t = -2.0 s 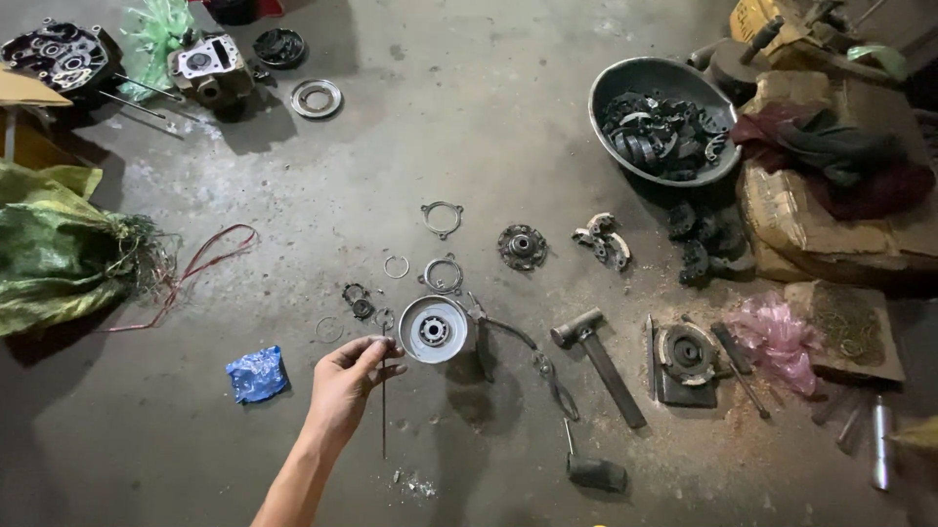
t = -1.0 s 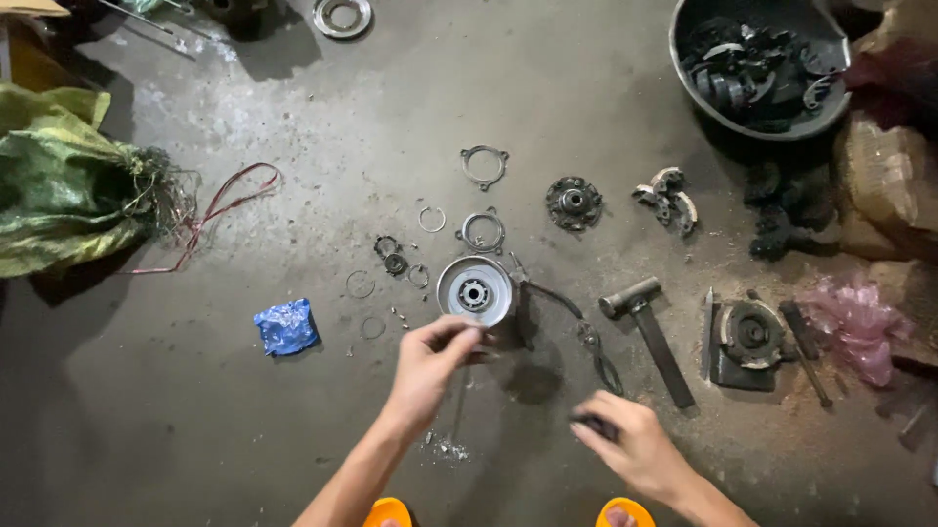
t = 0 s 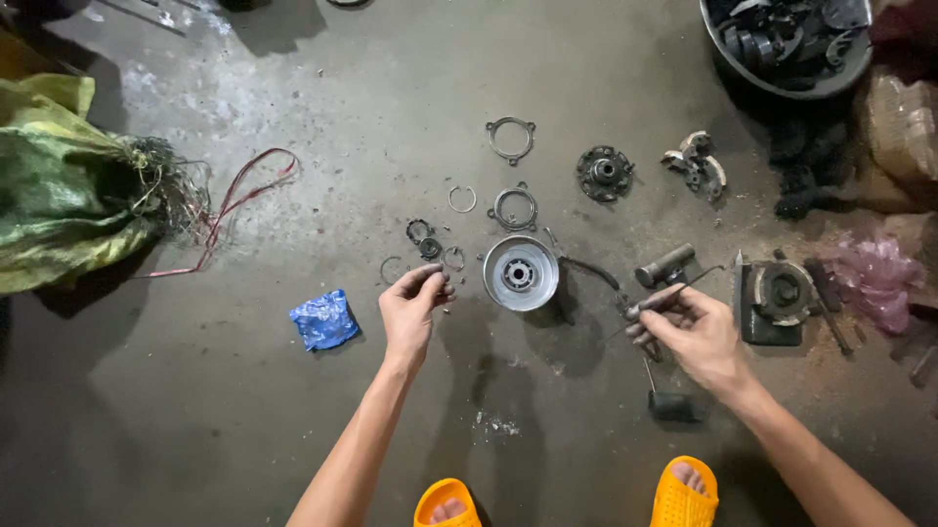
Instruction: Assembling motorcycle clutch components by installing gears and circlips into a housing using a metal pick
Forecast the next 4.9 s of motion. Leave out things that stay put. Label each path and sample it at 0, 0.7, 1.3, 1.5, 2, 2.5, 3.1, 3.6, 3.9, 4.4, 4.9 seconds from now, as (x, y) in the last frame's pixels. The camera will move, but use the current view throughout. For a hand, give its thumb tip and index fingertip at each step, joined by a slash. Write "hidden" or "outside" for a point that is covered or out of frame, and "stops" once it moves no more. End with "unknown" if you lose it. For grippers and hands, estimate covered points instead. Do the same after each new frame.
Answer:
thin metal pick: (667, 299) (597, 259) (573, 277) (574, 277) (550, 279) (548, 276) (546, 270) (546, 266) (557, 262) (545, 264) (541, 261)
round silver clutch housing: (520, 274) (520, 274) (491, 289) (492, 288) (492, 283) stops
left hand: (437, 275)/(438, 268) (445, 268)/(452, 256) (483, 279)/(484, 275) (483, 280)/(484, 275) (483, 283)/(483, 273) (484, 282)/(484, 273) (480, 281)/(469, 253) (482, 280)/(471, 255) (490, 279)/(475, 265) (471, 259)/(478, 272) (468, 257)/(473, 281)
right hand: (643, 316)/(642, 304) (579, 263)/(581, 256) (563, 275)/(563, 276) (560, 273)/(559, 273) (538, 276)/(538, 275) (534, 274)/(532, 275) (533, 265)/(532, 271) (528, 266)/(530, 269) (545, 259)/(545, 264) (533, 264)/(533, 267) (521, 262)/(521, 262)

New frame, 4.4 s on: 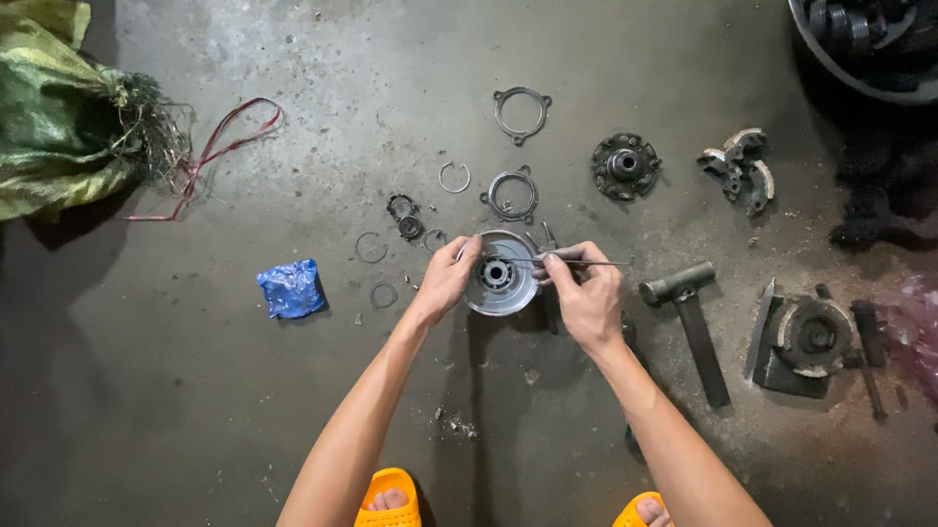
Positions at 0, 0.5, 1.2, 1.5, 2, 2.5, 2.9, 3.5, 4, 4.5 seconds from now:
thin metal pick: (557, 261) (551, 259) (546, 254) (544, 252) (546, 250) (554, 257) (559, 263) (577, 265) (581, 270) (571, 271)
round silver clutch housing: (498, 272) (499, 272) (500, 272) (501, 270) (483, 265) (477, 268) (477, 268) (498, 274) stops
left hand: (480, 242)/(487, 256) (478, 239)/(482, 264) (481, 242)/(482, 268) (481, 242)/(485, 265) (449, 260)/(457, 267) (369, 289)/(367, 283) (395, 277)/(385, 269) (496, 262)/(494, 252) stops
right hand: (544, 259)/(544, 262) (528, 257)/(528, 257) (526, 255)/(527, 257) (525, 253)/(526, 254) (529, 251)/(532, 250) (535, 255)/(538, 254) (544, 261)/(545, 263) (557, 261)/(558, 262) (563, 265)/(565, 267) (552, 265)/(554, 267)

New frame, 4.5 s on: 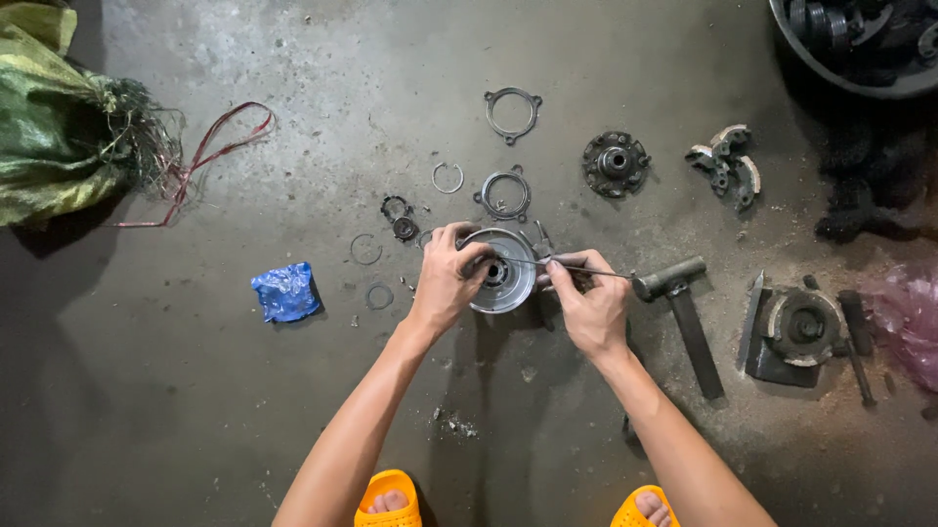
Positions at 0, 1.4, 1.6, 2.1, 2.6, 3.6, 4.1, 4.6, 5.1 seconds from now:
thin metal pick: (566, 266) (568, 258) (568, 257) (568, 258) (566, 255) (557, 250) (567, 249) (574, 250) (589, 259)
left hand: (489, 264)/(492, 255) (494, 266)/(486, 247) (493, 264)/(485, 245) (493, 262)/(487, 245) (499, 261)/(486, 249) (490, 243)/(487, 255) (472, 255)/(480, 273) (377, 271)/(374, 262) (398, 306)/(391, 299)
right hand: (547, 261)/(549, 264) (541, 255)/(542, 259) (541, 254)/(544, 260) (537, 255)/(544, 261) (546, 252)/(547, 257) (538, 248)/(541, 250) (546, 248)/(549, 248) (552, 246)/(554, 251) (568, 253)/(569, 258)

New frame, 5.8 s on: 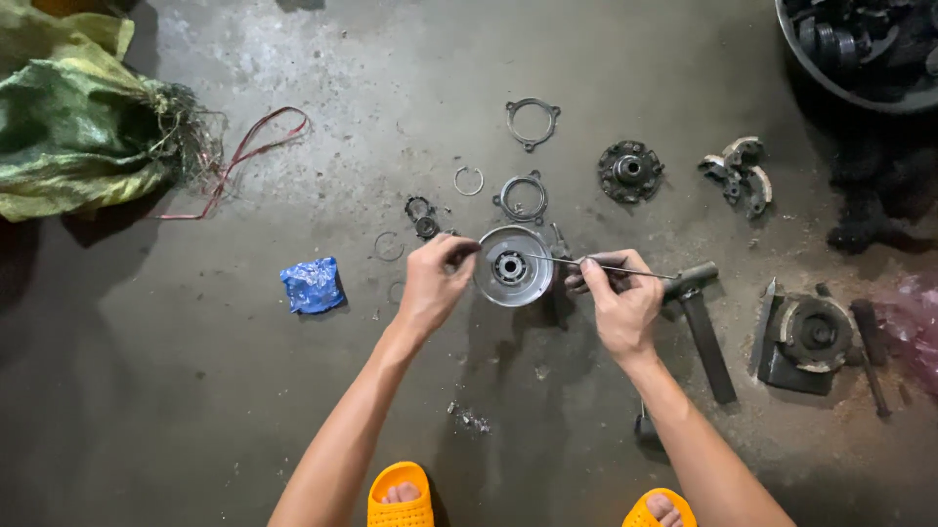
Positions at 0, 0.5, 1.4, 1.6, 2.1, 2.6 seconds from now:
thin metal pick: (602, 266) (602, 269) (578, 269) stops
left hand: (469, 258)/(477, 246) (502, 262)/(504, 256) (503, 268)/(506, 255) (503, 271)/(507, 257) (501, 269)/(494, 237) (503, 270)/(490, 246)
right hand: (582, 262)/(585, 266) (589, 264)/(589, 271) (564, 265)/(564, 268) (561, 265)/(560, 268) (556, 264)/(557, 266) (551, 261)/(555, 265)

